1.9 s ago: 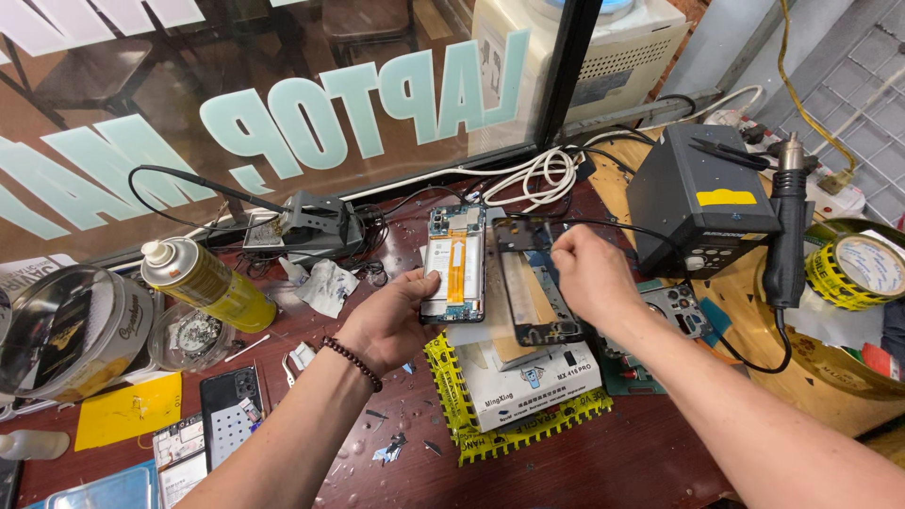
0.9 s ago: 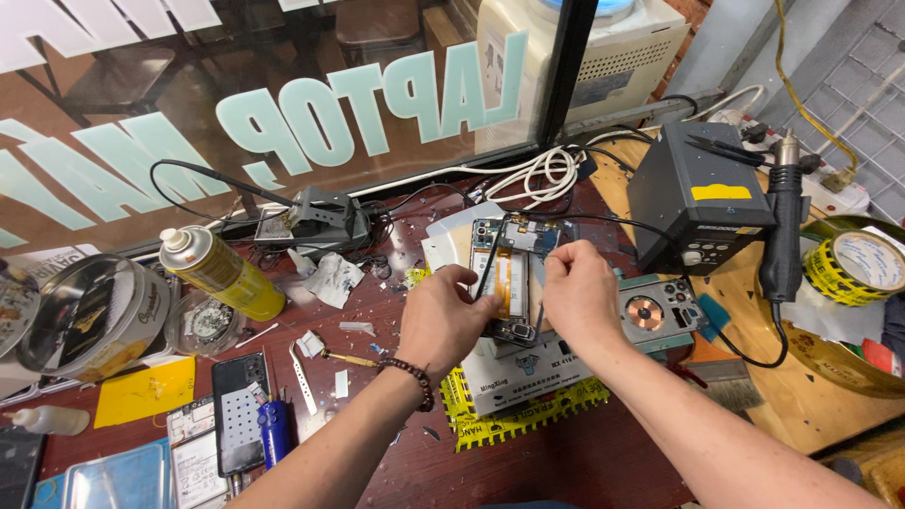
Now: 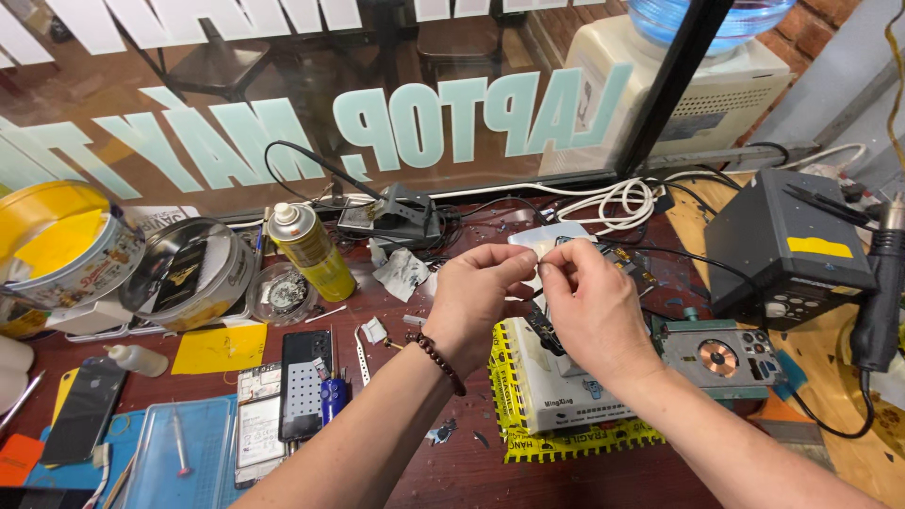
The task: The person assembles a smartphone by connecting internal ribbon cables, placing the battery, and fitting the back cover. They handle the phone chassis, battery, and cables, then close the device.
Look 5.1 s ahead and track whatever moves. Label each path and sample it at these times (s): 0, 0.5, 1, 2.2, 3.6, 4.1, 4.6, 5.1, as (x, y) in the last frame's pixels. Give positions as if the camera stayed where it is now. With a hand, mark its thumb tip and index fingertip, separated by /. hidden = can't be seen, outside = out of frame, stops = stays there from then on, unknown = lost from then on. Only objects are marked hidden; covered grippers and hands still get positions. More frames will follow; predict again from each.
round metal tin of small parts: (191, 276) (191, 276) (191, 276) (191, 276) (191, 276) (176, 274) (148, 260) (201, 279)
black packet with gold logo: (180, 273) (180, 273) (180, 273) (222, 280) (84, 239) stops
tiny dark phone button: (539, 262) (467, 261) (451, 264) hidden hidden hidden hidden hidden
left hand: (531, 257)/(531, 259) (450, 257)/(459, 251) (432, 263)/(445, 254) (119, 320)/(139, 308) (76, 318)/(97, 304) (94, 345)/(110, 336) (98, 336)/(122, 327) (173, 295)/(150, 332)
right hand: (547, 267)/(554, 265) (473, 268)/(479, 254) (456, 267)/(461, 246) (197, 270)/(251, 253) (229, 267)/(269, 235) (228, 274)/(245, 232) (216, 275)/(240, 227) (287, 314)/(317, 249)

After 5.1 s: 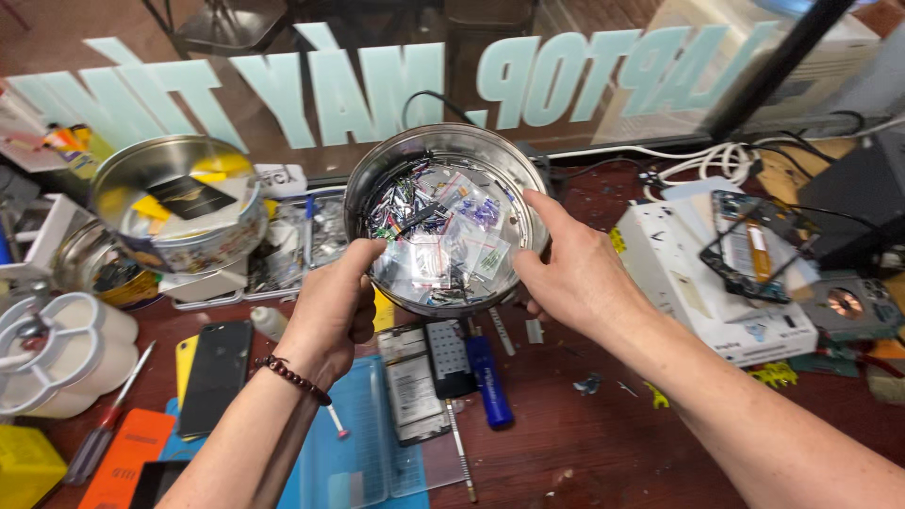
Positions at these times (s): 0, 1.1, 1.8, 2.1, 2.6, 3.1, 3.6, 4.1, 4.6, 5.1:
open phone chassis with battery: (751, 249) (765, 242) (775, 242) (880, 233) outside outside outside outside outside outside
black phone mid-frame: (758, 246) (776, 246) (775, 245) (887, 237) outside outside outside outside outside outside
round metal tin of small parts: (445, 219) (647, 207) (656, 195) (720, 209) (757, 236) stops
yellow tape strip: hidden outside outside outside outside outside outside (798, 203) (789, 223) (789, 223)
left hand: (375, 243)/(356, 282) (586, 215)/(560, 244) (591, 195)/(565, 224) (651, 191)/(625, 216) (717, 162)/(650, 175) (882, 188)/(834, 199) (847, 200)/(826, 202) (746, 206)/(721, 213) (844, 126)/(828, 138) (894, 71)/(904, 122)
right hand: (521, 257)/(526, 195) (753, 292)/(753, 296) (782, 291)/(774, 295) (900, 291)/(887, 293) outside outside outside outside outside outside

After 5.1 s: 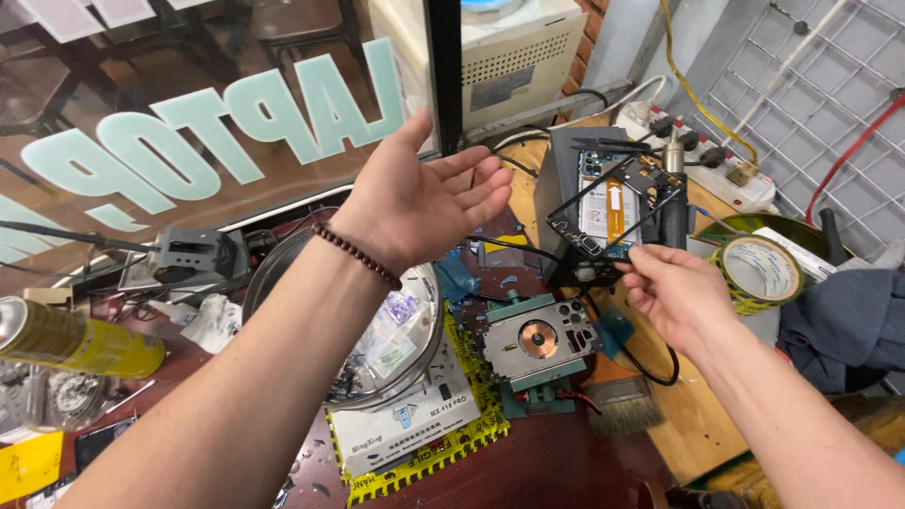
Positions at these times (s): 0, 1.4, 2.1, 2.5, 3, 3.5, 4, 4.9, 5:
open phone chassis with battery: (608, 206) (576, 216) stops
black phone mid-frame: (617, 206) (589, 213) stops
tiny dark phone button: hidden hidden (277, 321) (276, 317) (273, 293) (277, 295) (277, 298) (312, 299) (317, 299)
left hand: (420, 109)/(486, 152) (215, 330)/(228, 315) (248, 319)/(257, 316) (256, 319)/(265, 318) (253, 293)/(259, 291) (262, 297)/(266, 296) (260, 300)/(265, 297) (290, 303)/(295, 285) (293, 304)/(302, 284)
right hand: (638, 251)/(634, 253) (359, 352)/(359, 342) (381, 315)/(363, 301) (374, 305)/(367, 296) (352, 345)/(342, 315) (359, 298)/(350, 270) (361, 271)/(354, 263) (341, 274)/(335, 242) (339, 276)/(333, 243)

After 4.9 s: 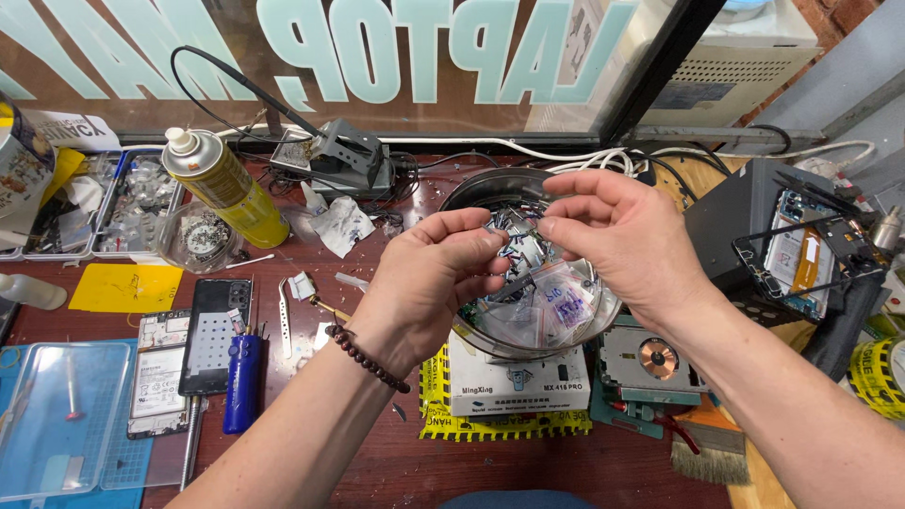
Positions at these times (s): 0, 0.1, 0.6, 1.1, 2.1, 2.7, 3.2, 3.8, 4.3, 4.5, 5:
tiny dark phone button: (505, 238) (511, 240) (511, 245) (461, 230) (448, 231) (448, 221) stops
left hand: (491, 234)/(486, 218) (496, 236)/(493, 220) (496, 246)/(498, 224) (454, 235)/(453, 219) (443, 234)/(440, 219) (447, 224)/(446, 211) stops
right hand: (549, 224)/(544, 191) (549, 226)/(544, 191) (551, 222)/(543, 199) (519, 253)/(517, 222) (520, 294)/(505, 263) (537, 305)/(532, 285) (532, 284)/(528, 244) (504, 292)/(491, 247) (533, 290)/(537, 267) (520, 279)/(511, 234) (501, 288)/(499, 252)

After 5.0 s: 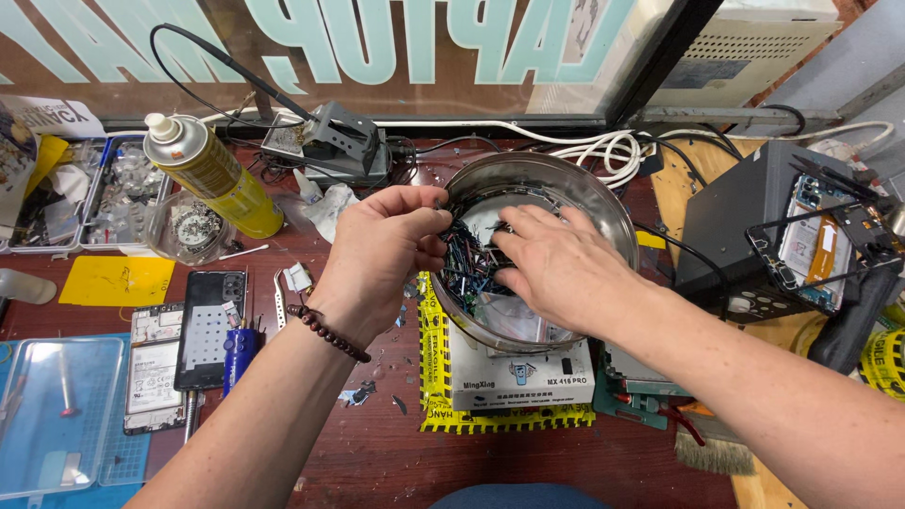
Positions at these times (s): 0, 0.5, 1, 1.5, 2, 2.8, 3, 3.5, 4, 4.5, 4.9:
tiny dark phone button: (448, 211) (448, 211) (433, 213) (436, 214) (435, 214) (452, 212) (500, 214) (553, 213) (557, 222) (561, 231) (560, 239)
tiny dark phone button: hidden hidden hidden hidden (492, 213) (507, 207) (532, 209) (563, 218) (572, 229) (575, 236) (584, 234)
left hand: (445, 214)/(444, 201) (443, 214)/(444, 199) (428, 217)/(434, 204) (431, 220)/(437, 206) (432, 220)/(438, 206) (449, 215)/(445, 208) (493, 215)/(490, 201) (540, 215)/(550, 218) (539, 224)/(548, 225) (546, 232)/(554, 235) (548, 241)/(562, 225)
right hand: (503, 281)/(501, 243) (493, 278)/(503, 248) (509, 241)/(467, 210) (495, 257)/(468, 233) (500, 215)/(499, 206) (516, 211)/(519, 206) (544, 191)/(552, 177) (576, 215)/(589, 192) (593, 225)/(588, 189) (593, 239)/(597, 201) (600, 233)/(606, 192)

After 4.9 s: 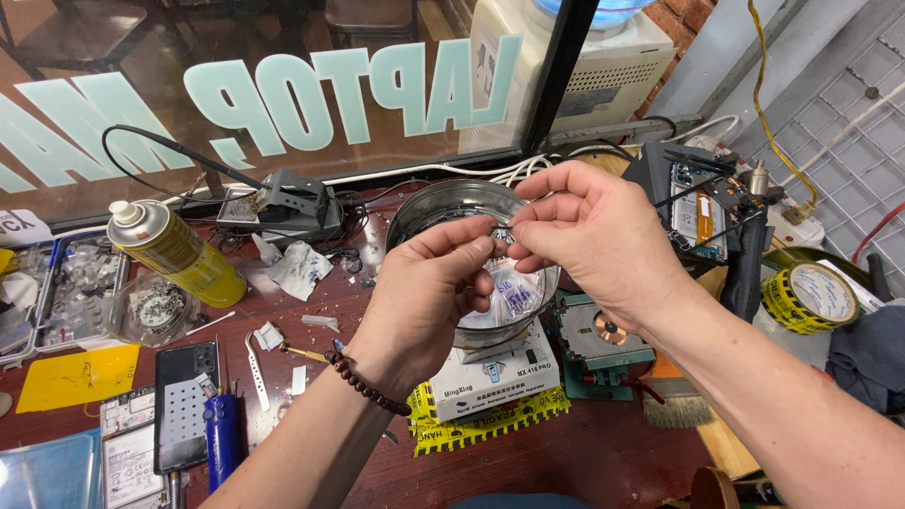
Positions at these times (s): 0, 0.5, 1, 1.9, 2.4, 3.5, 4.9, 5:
black phone mid-frame: (707, 215) (707, 215) (707, 215) (707, 215) (707, 215) (699, 217) (527, 197) (512, 195)
round metal tin of small parts: (472, 263) (472, 263) (472, 263) (472, 263) (472, 263) (472, 263) (371, 213) (310, 230)
tiny dark phone button: (509, 230) (517, 223) (422, 222) (270, 298) (295, 244) hidden hidden hidden
left hand: (482, 241)/(492, 228) (483, 242)/(486, 222) (261, 308)/(264, 297) (67, 389)/(71, 392) (122, 306)/(125, 295) (669, 190)/(661, 187) (289, 246)/(303, 243) (229, 261)/(246, 257)
right hand: (519, 226)/(518, 196) (529, 220)/(521, 194) (428, 218)/(423, 206) (273, 291)/(270, 283) (300, 242)/(303, 224) (757, 209)/(752, 207) (555, 180)/(548, 179) (537, 176)/(530, 174)

